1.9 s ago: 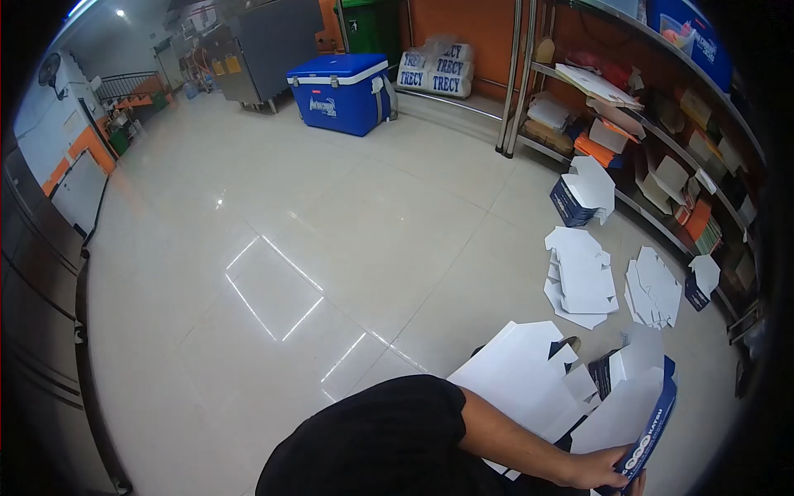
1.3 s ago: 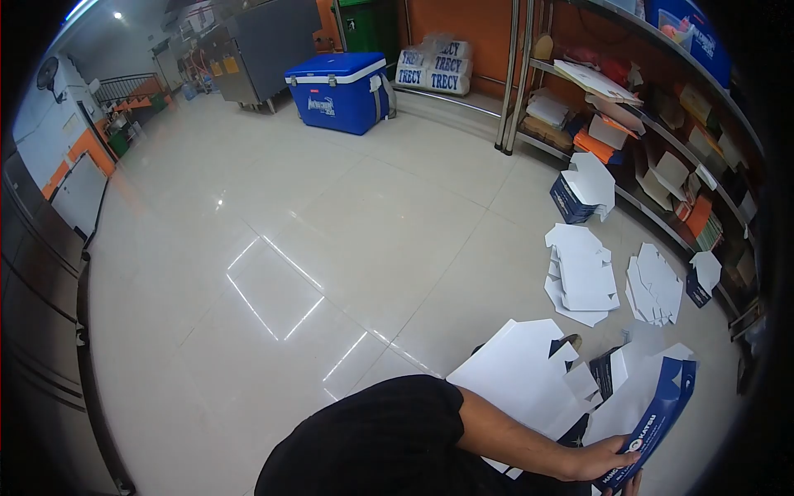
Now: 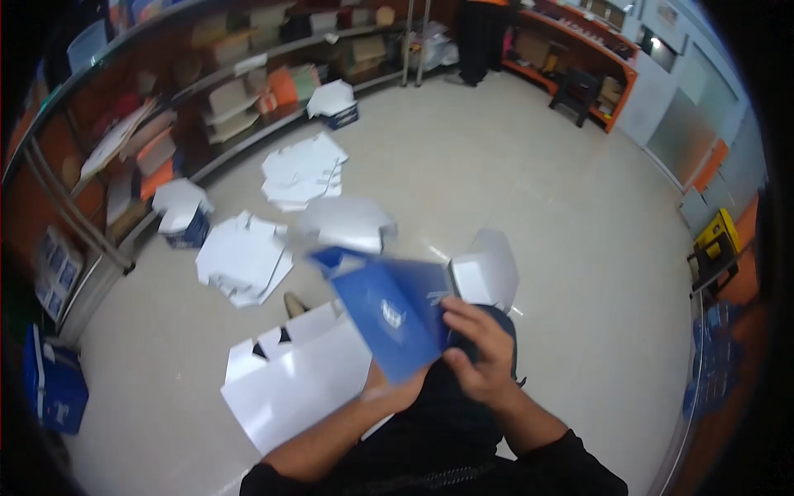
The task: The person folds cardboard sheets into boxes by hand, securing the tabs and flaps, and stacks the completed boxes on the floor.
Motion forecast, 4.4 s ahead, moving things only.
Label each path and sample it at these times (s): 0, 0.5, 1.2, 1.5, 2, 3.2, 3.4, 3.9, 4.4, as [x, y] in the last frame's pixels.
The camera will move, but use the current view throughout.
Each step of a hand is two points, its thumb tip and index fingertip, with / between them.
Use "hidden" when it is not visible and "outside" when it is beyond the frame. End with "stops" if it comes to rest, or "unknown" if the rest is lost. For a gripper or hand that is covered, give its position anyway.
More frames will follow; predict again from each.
blue and white cardboard box: [387, 310] [429, 323] [456, 325] [466, 329] [470, 330] [474, 330] [478, 332] [476, 324] [483, 352]
left hand: [434, 355]/[433, 334] [455, 378]/[465, 342] [438, 325]/[441, 303] [457, 338]/[448, 306] [479, 340]/[475, 323] [482, 347]/[485, 336] [486, 354]/[493, 345] [485, 350]/[494, 336] [467, 369]/[478, 364]
right hand: [440, 352]/[445, 315] [440, 369]/[472, 323] [471, 385]/[507, 350] [510, 382]/[527, 358] [503, 382]/[511, 353] [496, 389]/[499, 363] [490, 380]/[498, 353] [496, 380]/[511, 343] [502, 339]/[497, 310]

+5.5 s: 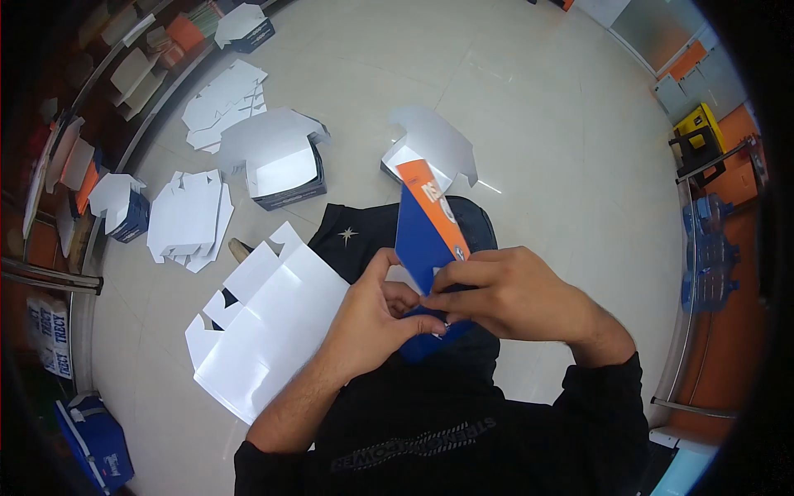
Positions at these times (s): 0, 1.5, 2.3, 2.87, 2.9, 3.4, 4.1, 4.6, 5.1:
blue and white cardboard box: [431, 254] [440, 201] [413, 218] [400, 189] [420, 172] [538, 186] [429, 138] [427, 149] [416, 155]
left hand: [437, 317]/[416, 266] [396, 282]/[400, 253] [352, 230]/[344, 207] [289, 218]/[299, 198] [277, 216]/[290, 197] [249, 248]/[258, 232] [238, 288]/[229, 269] [206, 335]/[186, 312] [324, 247]/[320, 221]
right hand: [462, 317]/[434, 304] [510, 207]/[500, 180] [473, 215]/[464, 200] [470, 183]/[469, 168] [481, 174]/[480, 160] [550, 209]/[547, 210] [461, 144]/[471, 139] [454, 155]/[464, 155] [449, 159]/[452, 159]

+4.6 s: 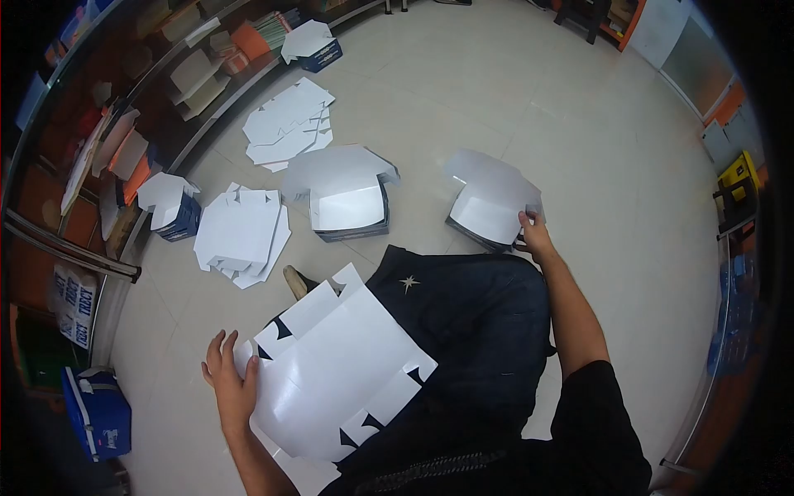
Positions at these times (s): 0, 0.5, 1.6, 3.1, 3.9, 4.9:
blue and white cardboard box: [493, 201] [480, 205] [448, 205] [478, 280] [477, 275] [474, 272]
blue and white cardboard box: [478, 234] [478, 234] [451, 250] [435, 298] [434, 281] [431, 278]
left hand: [253, 362]/[234, 336] [395, 304]/[395, 279] [422, 236]/[409, 227] [435, 259]/[413, 228] [448, 329]/[453, 293] [442, 325]/[450, 300]
right hand: [518, 211]/[527, 210] [512, 213]/[514, 212] [484, 223]/[487, 218] [486, 338]/[497, 294] [470, 329]/[466, 315] [469, 322]/[462, 309]

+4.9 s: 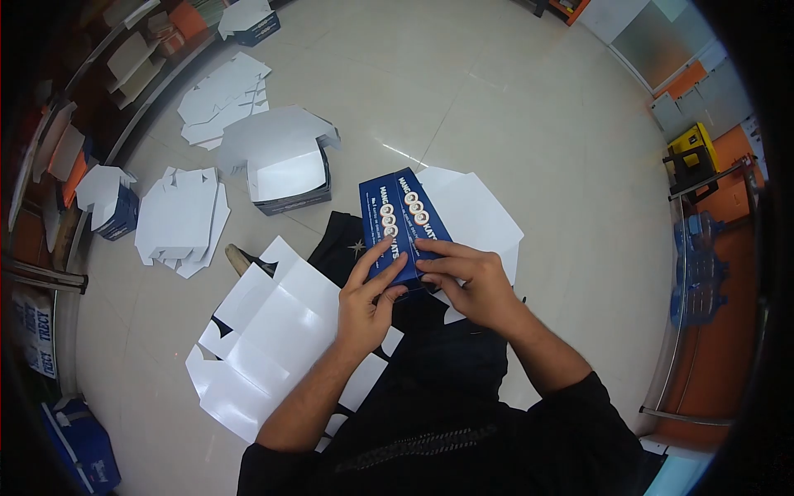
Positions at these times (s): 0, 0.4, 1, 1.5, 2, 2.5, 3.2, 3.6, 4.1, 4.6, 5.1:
blue and white cardboard box: [429, 223] [429, 222] [429, 222] [443, 237] [447, 227] [448, 212] [461, 232] [461, 229] [458, 230] [468, 249] [492, 290]
blue and white cardboard box: [385, 231] [385, 229] [385, 227] [397, 254] [404, 237] [402, 219] [410, 235] [412, 231] [409, 232] [424, 260] [445, 305]
left hand: [400, 286]/[406, 256] [400, 284]/[405, 256] [398, 285]/[407, 258] [390, 265]/[389, 229] [398, 269]/[393, 249] [419, 267]/[394, 251] [424, 304]/[410, 266] [429, 300]/[415, 272] [425, 298]/[409, 267] [424, 305]/[390, 253] [443, 338]/[408, 258]
right hand: [430, 278]/[421, 264] [428, 278]/[421, 265] [424, 280]/[419, 269] [455, 293]/[453, 197] [459, 285]/[457, 207] [450, 284]/[456, 222] [449, 324]/[457, 278] [446, 300]/[454, 282] [440, 301]/[446, 293] [458, 308]/[464, 284] [496, 326]/[506, 264]

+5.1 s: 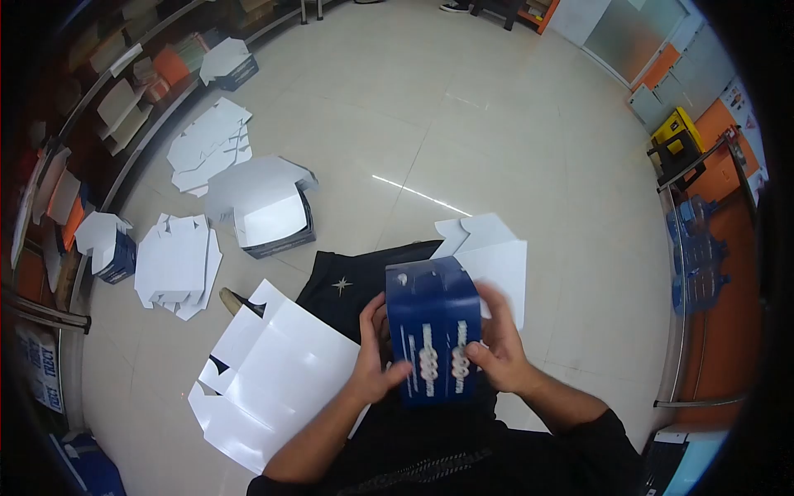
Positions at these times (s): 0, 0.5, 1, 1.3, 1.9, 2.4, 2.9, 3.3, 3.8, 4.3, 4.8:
blue and white cardboard box: [462, 316] [469, 328] [464, 324] [457, 317] [404, 272] [425, 288] [427, 299] [420, 299] [479, 307] [500, 314] [487, 300]
blue and white cardboard box: [417, 335] [408, 359] [407, 350] [401, 342] [346, 315] [380, 327] [387, 342] [379, 340] [475, 355] [499, 355] [474, 345]
left hand: [416, 365]/[382, 292] [423, 403]/[363, 323] [421, 397]/[376, 321] [417, 398]/[373, 321] [388, 375]/[314, 250] [388, 340]/[398, 283] [390, 344]/[405, 296] [402, 366]/[407, 288] [490, 374]/[443, 319] [488, 361]/[464, 322] [469, 349]/[441, 308]
right hand: [465, 351]/[474, 290] [459, 418]/[435, 379] [456, 414]/[431, 383] [454, 409]/[426, 379] [444, 356]/[426, 334] [475, 348]/[454, 341] [466, 359]/[451, 347] [466, 365]/[451, 343] [489, 314]/[486, 297] [494, 320]/[503, 314] [498, 334]/[499, 302]

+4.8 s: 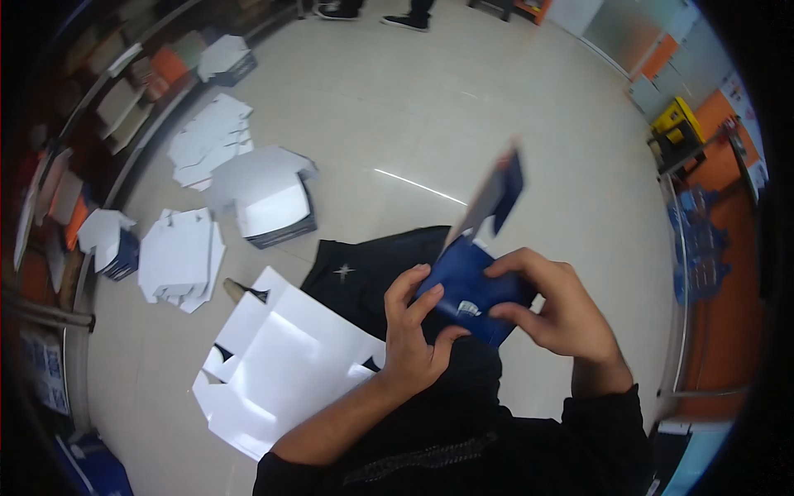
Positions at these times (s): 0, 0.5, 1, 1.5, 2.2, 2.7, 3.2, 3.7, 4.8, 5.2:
blue and white cardboard box: [479, 267] [412, 167] [390, 176] [372, 158] [352, 156] stops
blue and white cardboard box: [466, 308] [425, 202] [414, 187] [403, 171] [370, 159] stops
flat white die-cut cardboard sheets: [285, 366] [285, 366] [285, 366] [285, 366] [285, 366] [284, 373] [271, 358] [255, 348] [250, 355] [245, 312]
left hand: [468, 327]/[438, 284] [296, 388]/[274, 334] unknown
right hand: [495, 309]/[495, 277] [384, 193]/[377, 177] [366, 222]/[354, 197] [372, 222]/[365, 198] [360, 232]/[357, 219] [317, 316]/[306, 295] [327, 280]/[328, 278] [326, 267]/[329, 268] [321, 303]/[311, 291] [340, 258]/[315, 252]

